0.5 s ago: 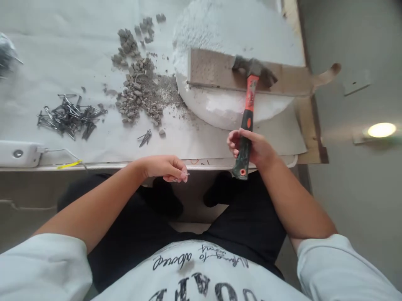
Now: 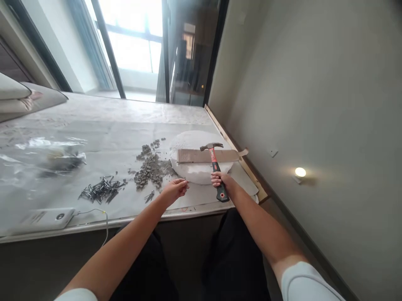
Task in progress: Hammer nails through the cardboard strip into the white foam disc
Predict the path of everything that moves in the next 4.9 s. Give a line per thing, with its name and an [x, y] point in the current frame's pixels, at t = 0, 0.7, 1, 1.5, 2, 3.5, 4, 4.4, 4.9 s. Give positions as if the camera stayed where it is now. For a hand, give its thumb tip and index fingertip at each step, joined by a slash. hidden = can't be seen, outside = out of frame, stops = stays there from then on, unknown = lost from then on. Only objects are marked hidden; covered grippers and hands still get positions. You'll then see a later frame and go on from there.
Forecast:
red and black claw hammer: [216, 168] [225, 164] [223, 164] [221, 159] [216, 153] hidden [213, 163] [213, 162] [215, 155]
thin metal nail: [188, 182] [197, 148] [196, 150] [197, 151] stops
left hand: [189, 181]/[189, 184] [197, 148]/[197, 152] [197, 149]/[196, 152] [197, 151]/[196, 154] [196, 151]/[196, 154] [196, 153]/[195, 156] [196, 153]/[195, 155] [196, 153]/[195, 155] [190, 150]/[190, 151]
right hand: [212, 174]/[217, 175] [223, 173]/[226, 172] [221, 172]/[224, 171] [218, 166]/[223, 166] [212, 165]/[216, 164] unknown

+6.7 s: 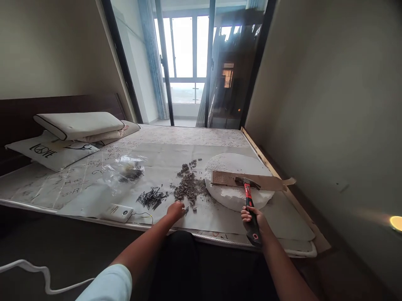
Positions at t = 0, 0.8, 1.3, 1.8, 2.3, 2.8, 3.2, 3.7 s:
red and black claw hammer: [250, 207] [254, 200] [256, 199] [256, 196] [245, 192] [240, 194] [249, 187] [260, 189]
thin metal nail: [185, 209] [198, 184] [226, 172] [234, 164] [219, 160] [220, 162] [230, 163] [235, 167]
left hand: [183, 210]/[184, 211] [197, 187]/[196, 188] [224, 171]/[222, 176] [235, 164]/[232, 170] [218, 159]/[222, 163] [220, 160]/[224, 166] [234, 164]/[232, 170] [237, 168]/[233, 173]
right hand: [246, 208]/[247, 209] [252, 200]/[250, 202] [249, 201]/[254, 206] [248, 204]/[253, 208] [240, 200]/[244, 202] [237, 204]/[242, 206] [244, 198]/[250, 201] [255, 198]/[261, 202]

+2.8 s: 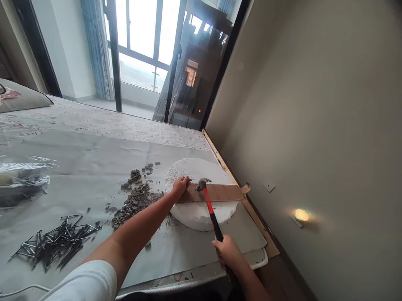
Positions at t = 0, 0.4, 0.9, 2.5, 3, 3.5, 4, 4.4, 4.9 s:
red and black claw hammer: [215, 223] [228, 216] [238, 217] [230, 213] [234, 209] [233, 214] [234, 206] [230, 214] [221, 218]
thin metal nail: [190, 180] [202, 181] [207, 185] [204, 188] [204, 188] [203, 188] [203, 188] [203, 188] hidden
left hand: [189, 175]/[191, 182] [204, 180]/[201, 187] [207, 184]/[202, 190] [206, 187]/[203, 191] unknown
right hand: [211, 240]/[217, 241] [224, 234]/[229, 236] [234, 231]/[240, 234] [230, 227]/[235, 229] [232, 228]/[236, 230] [231, 228]/[235, 230] [232, 225]/[235, 225] [229, 231]/[231, 231] [224, 236]/[227, 232]

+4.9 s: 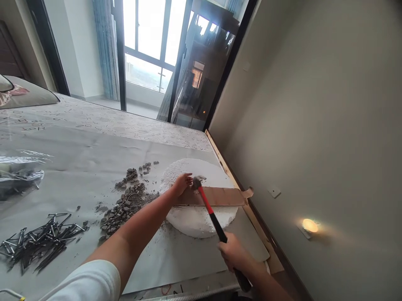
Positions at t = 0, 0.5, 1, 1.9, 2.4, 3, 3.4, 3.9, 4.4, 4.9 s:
red and black claw hammer: [217, 226] [230, 218] [219, 233] [238, 221] [247, 227] [242, 233] [233, 242] [232, 234] [237, 237] [241, 240]
white foam disc: [199, 197] [199, 197] [199, 197] [202, 195] [205, 194] [192, 215] [189, 219] stops
brown cardboard strip: [209, 196] [209, 196] [209, 196] [210, 194] [214, 192] [202, 215] [200, 221] stops
thin metal nail: hidden hidden hidden hidden hidden hidden hidden [119, 256] [120, 254] [154, 231]
left hand: [189, 175]/[193, 174] [184, 171]/[188, 170] [128, 239]/[134, 235] [187, 209]/[184, 218] [191, 207]/[186, 214] [162, 241]/[162, 247] [130, 255]/[126, 253] [117, 260]/[117, 261] [115, 259]/[119, 257] [157, 233]/[155, 235]
right hand: [219, 247]/[222, 243] [227, 241]/[231, 242] [216, 255]/[221, 254] [230, 237]/[235, 242] [240, 242]/[244, 246] [236, 256]/[240, 258] [228, 267]/[233, 268] [226, 259]/[232, 259] [230, 257]/[239, 261] [233, 264]/[242, 268]

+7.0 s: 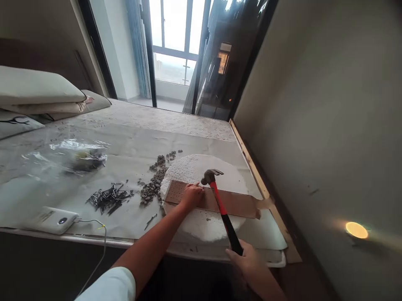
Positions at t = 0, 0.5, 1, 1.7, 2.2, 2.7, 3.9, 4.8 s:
red and black claw hammer: [227, 223] [230, 226] [231, 224] [232, 224] [221, 235] [229, 230] [216, 238] [218, 239]
thin metal nail: [203, 189] [198, 188] [199, 190] [199, 191] [198, 192] [197, 195] [197, 195] hidden
left hand: [204, 190]/[206, 195] [202, 191]/[205, 195] [202, 191]/[205, 195] [202, 192]/[206, 196] [201, 193]/[207, 194] [194, 192]/[199, 179] [186, 183]/[192, 175] [146, 219]/[147, 220]
right hand: [224, 248]/[229, 256] [225, 253]/[227, 259] [224, 253]/[227, 258] [222, 255]/[226, 258] [218, 257]/[222, 263] [224, 257]/[225, 258] [208, 258]/[216, 269] [213, 253]/[216, 259]

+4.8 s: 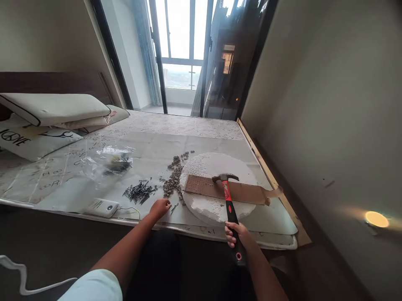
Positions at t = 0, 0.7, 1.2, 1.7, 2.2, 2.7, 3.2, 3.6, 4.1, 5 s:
red and black claw hammer: [231, 214] [236, 212] [233, 210] [229, 203] [246, 216] [244, 215] [239, 216] [239, 216] [241, 219] [240, 213]
thin metal nail: [170, 205] [174, 193] [192, 189] [186, 185] [207, 205] [217, 211] [216, 207] [218, 210] [214, 206] [219, 191]
left hand: [171, 205]/[172, 206] [174, 195]/[173, 196] [193, 186]/[191, 186] [187, 180]/[186, 182] [208, 201]/[207, 207] [218, 210]/[218, 219] [217, 207]/[220, 214] [220, 210]/[219, 220] [218, 207]/[217, 215] [221, 193]/[220, 198]
right hand: [228, 223]/[231, 229] [239, 209]/[226, 212] [234, 204]/[218, 203] [224, 220]/[226, 217] [238, 227]/[240, 227] [235, 227]/[239, 232] [231, 227]/[235, 233] [232, 227]/[236, 232] [234, 230]/[239, 236] [232, 223]/[236, 228]

